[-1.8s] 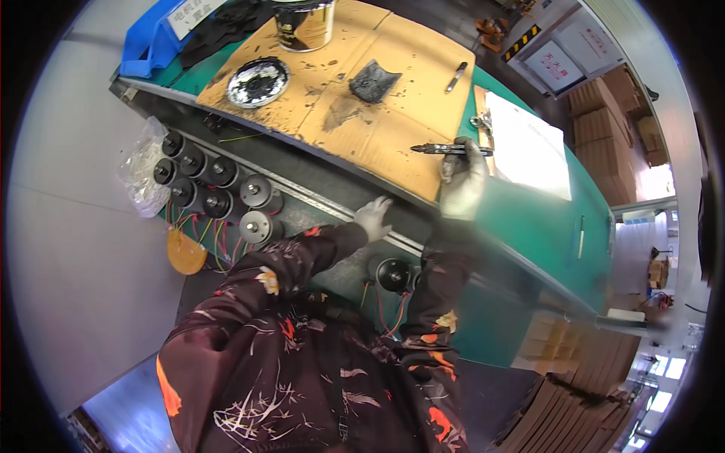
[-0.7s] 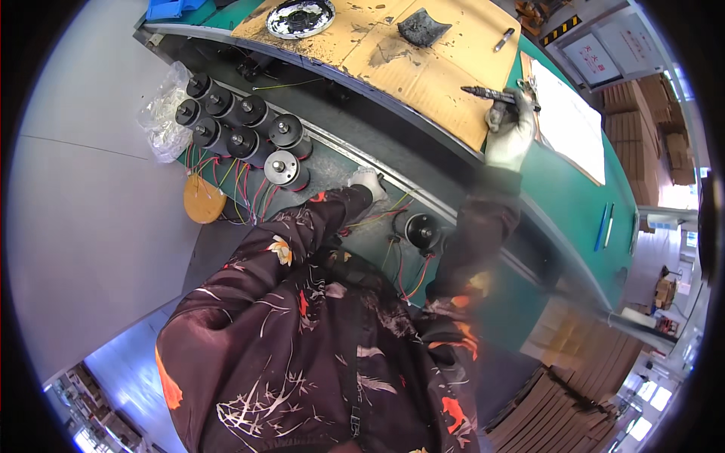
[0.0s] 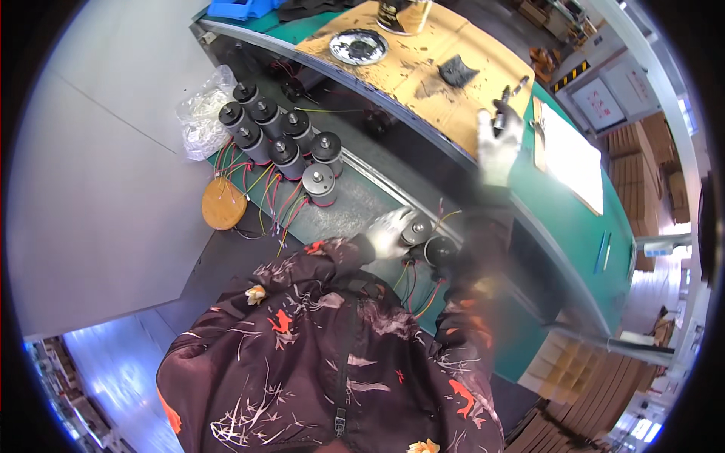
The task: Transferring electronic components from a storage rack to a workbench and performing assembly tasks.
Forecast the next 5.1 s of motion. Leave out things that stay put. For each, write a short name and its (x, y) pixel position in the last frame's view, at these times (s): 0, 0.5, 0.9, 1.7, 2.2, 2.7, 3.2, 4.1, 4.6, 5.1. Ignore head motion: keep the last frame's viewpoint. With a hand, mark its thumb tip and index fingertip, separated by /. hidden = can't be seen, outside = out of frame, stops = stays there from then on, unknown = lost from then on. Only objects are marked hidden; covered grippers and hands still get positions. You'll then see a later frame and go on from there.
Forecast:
black pen-shaped applicator: (502, 111) (436, 93) (436, 93) (436, 93) hidden hidden hidden hidden hidden hidden
grey cylindrical motor with wires: (321, 185) (321, 185) (331, 191) (334, 384) (341, 444) outside outside outside stops
grey cylindrical motor with wires: (288, 157) (288, 157) (290, 160) (280, 194) (382, 317) (461, 398) (503, 435) outside outside outside
left hand: (408, 246)/(417, 210) (318, 219)/(302, 190) (292, 185)/(295, 193) (288, 175)/(296, 184) (397, 284)/(392, 284) (480, 366)/(470, 361) (506, 431)/(499, 426) outside outside outside
right hand: (484, 113)/(501, 103) (389, 163)/(394, 163) (351, 183)/(333, 177) (337, 399)/(350, 384) (335, 447)/(344, 438) outside outside outside outside outside

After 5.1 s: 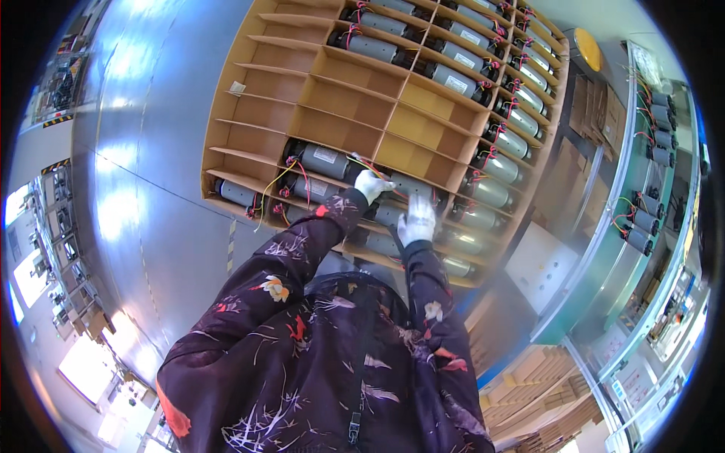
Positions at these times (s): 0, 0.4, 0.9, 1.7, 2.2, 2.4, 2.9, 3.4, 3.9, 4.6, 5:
left hand: (394, 186)/(390, 185) (380, 187)/(376, 187) (380, 187)/(378, 187) (275, 249)/(263, 230) (299, 186)/(308, 160) (295, 185)/(301, 176) (288, 165)/(295, 153) (328, 205)/(322, 188) (391, 273)/(378, 266) (577, 177)/(572, 167) (589, 132)/(582, 127)
right hand: (405, 215)/(414, 194) (390, 216)/(394, 200) (395, 220)/(398, 204) (291, 165)/(312, 167) (341, 171)/(351, 173) (334, 179)/(345, 175) (304, 182)/(314, 181) (434, 313)/(433, 305) (541, 298)/(534, 292) (656, 222)/(657, 222) (642, 207)/(639, 210)

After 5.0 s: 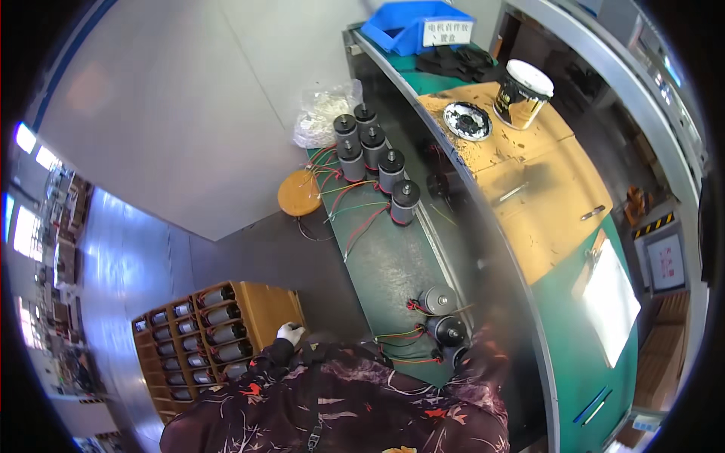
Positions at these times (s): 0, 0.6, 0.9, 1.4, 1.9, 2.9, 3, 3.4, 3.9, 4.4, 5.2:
black pen-shaped applicator: (512, 193) (512, 193) (512, 193) (512, 193) (512, 193) (487, 108) (491, 111) (456, 229) (447, 264) (446, 266) (453, 276)
grey cylindrical motor with wires: hidden (459, 253) (425, 261) (402, 263) (411, 249) (414, 254) stops
left hand: (303, 329)/(299, 328) (405, 245)/(403, 247) (421, 274)/(424, 254) (435, 271)/(437, 251) (409, 268)/(430, 239) (341, 238)/(332, 231) (347, 236)/(338, 217) (372, 253)/(380, 235) (371, 222)/(369, 203) (363, 210)/(354, 203) (367, 239)/(369, 216)
right hand: (487, 260)/(494, 260) (429, 244)/(435, 249) (381, 273)/(393, 277) (395, 346)/(404, 359) (512, 234)/(521, 211) (494, 105)/(501, 113) (499, 109)/(509, 118) (468, 228)/(470, 232) (458, 263)/(459, 268) (455, 268)/(457, 270) (461, 279)/(461, 281)

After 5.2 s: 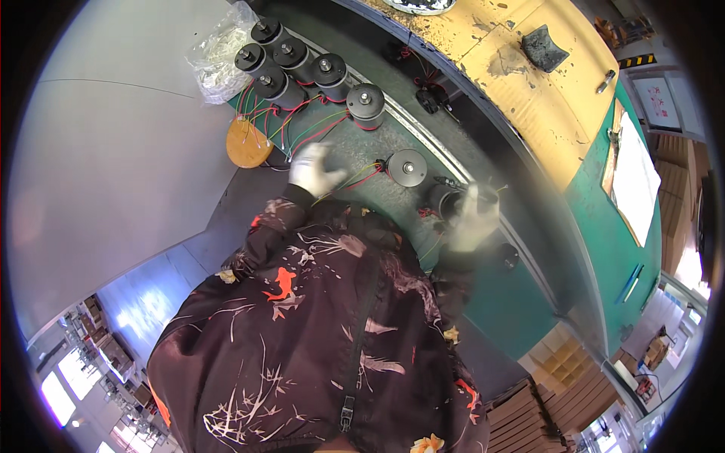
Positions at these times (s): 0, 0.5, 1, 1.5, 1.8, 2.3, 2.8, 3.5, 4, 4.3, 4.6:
black pen-shaped applicator: (464, 189) (459, 203) (453, 217) (460, 234) (452, 248) (449, 255) (444, 234) outside outside (436, 127) (430, 142)
grey cylindrical motor with wires: (406, 169) (383, 165) (313, 107) stops
grey cylindrical motor with wires: (433, 97) (433, 97) (433, 97) (433, 97) (444, 108) (408, 145) (401, 166) stops
left hand: (342, 173)/(331, 145) (394, 182)/(382, 143) (328, 112)/(302, 88) (432, 141)/(438, 112) (439, 131)/(440, 122) (419, 164)/(412, 128) (408, 182)/(413, 144) (352, 190)/(351, 188) (326, 186)/(323, 184) stops
right hand: (473, 187)/(474, 188) (505, 217)/(496, 214) (483, 208)/(471, 210) (482, 242)/(474, 238) (472, 261)/(463, 258) (470, 266)/(460, 265) (473, 244)/(465, 240) outside outside (440, 115)/(445, 116) (430, 134)/(435, 139)

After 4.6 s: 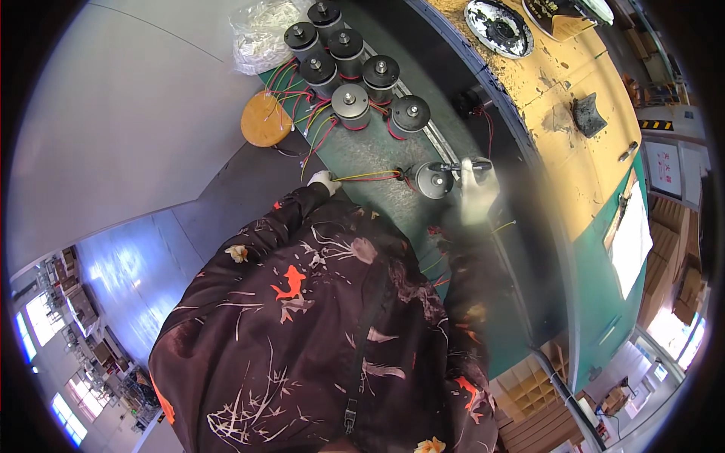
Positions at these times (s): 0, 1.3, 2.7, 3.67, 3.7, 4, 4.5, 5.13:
black pen-shaped applicator: (461, 166) (556, 94) (460, 201) (473, 202) (473, 201) (473, 201) (483, 244) (481, 244)
grey cylindrical motor with wires: (431, 179) (431, 179) (431, 179) (431, 179) (431, 179) (431, 179) (431, 178) (377, 138)
left hand: (340, 185)/(333, 185) (333, 182)/(324, 182) (328, 186)/(317, 188) (316, 186)/(306, 177) (314, 186)/(304, 174) (309, 184)/(301, 166) (437, 193)/(429, 154) (388, 159)/(368, 137)
right hand: (465, 160)/(468, 166) (573, 91)/(571, 91) (470, 196)/(472, 197) (482, 199)/(482, 201) (482, 199)/(482, 201) (479, 200)/(479, 200) (502, 227)/(496, 225) (501, 250)/(490, 247)

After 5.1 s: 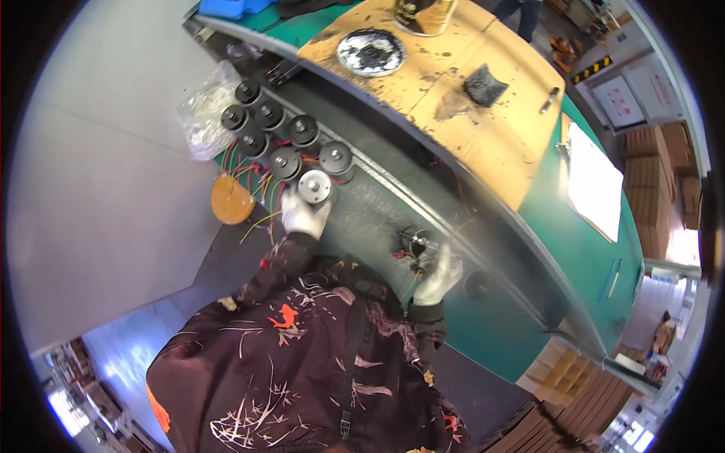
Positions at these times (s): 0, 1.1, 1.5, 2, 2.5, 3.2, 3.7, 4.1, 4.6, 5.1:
black pen-shaped applicator: (431, 249) (425, 272) (423, 272) (448, 175) (402, 34) (412, 207) (415, 210) (412, 210) (446, 92) (409, 57)
grey cylindrical motor with wires: (426, 156) (394, 190) (377, 212) (383, 199) stops
left hand: (332, 205)/(309, 191) (389, 205)/(379, 180) (395, 211)/(383, 191) (385, 214)/(393, 177) (283, 270)/(276, 271) (286, 277)/(276, 284) (287, 279)/(279, 284) (287, 281)/(279, 285) stops
right hand: (450, 248)/(442, 250) (447, 280)/(437, 276) (448, 277)/(440, 274) (475, 166)/(470, 167) (394, 24)/(408, 27) (415, 199)/(419, 200) (418, 200)/(421, 202) (415, 203)/(418, 204) (462, 80)/(468, 81) (410, 51)/(415, 51)

